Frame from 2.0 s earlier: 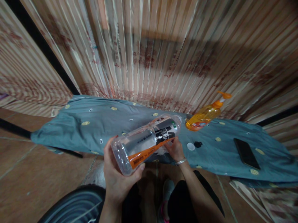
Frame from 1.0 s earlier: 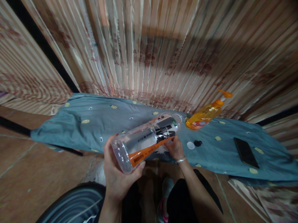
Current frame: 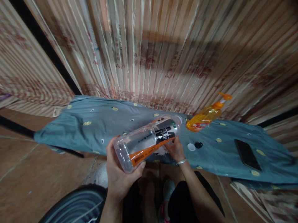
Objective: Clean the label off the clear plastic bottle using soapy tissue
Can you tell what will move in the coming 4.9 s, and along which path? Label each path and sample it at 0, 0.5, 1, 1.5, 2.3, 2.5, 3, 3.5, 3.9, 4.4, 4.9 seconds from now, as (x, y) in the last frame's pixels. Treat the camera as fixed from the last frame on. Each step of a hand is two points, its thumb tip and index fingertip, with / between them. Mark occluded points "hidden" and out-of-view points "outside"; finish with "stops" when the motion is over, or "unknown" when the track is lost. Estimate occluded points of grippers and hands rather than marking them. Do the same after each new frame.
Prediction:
left hand: (143, 158)/(120, 138) (144, 157)/(122, 138) (145, 161)/(123, 140) (145, 160)/(121, 141) (144, 160)/(120, 142) (145, 163)/(122, 141) (148, 164)/(120, 141) stops

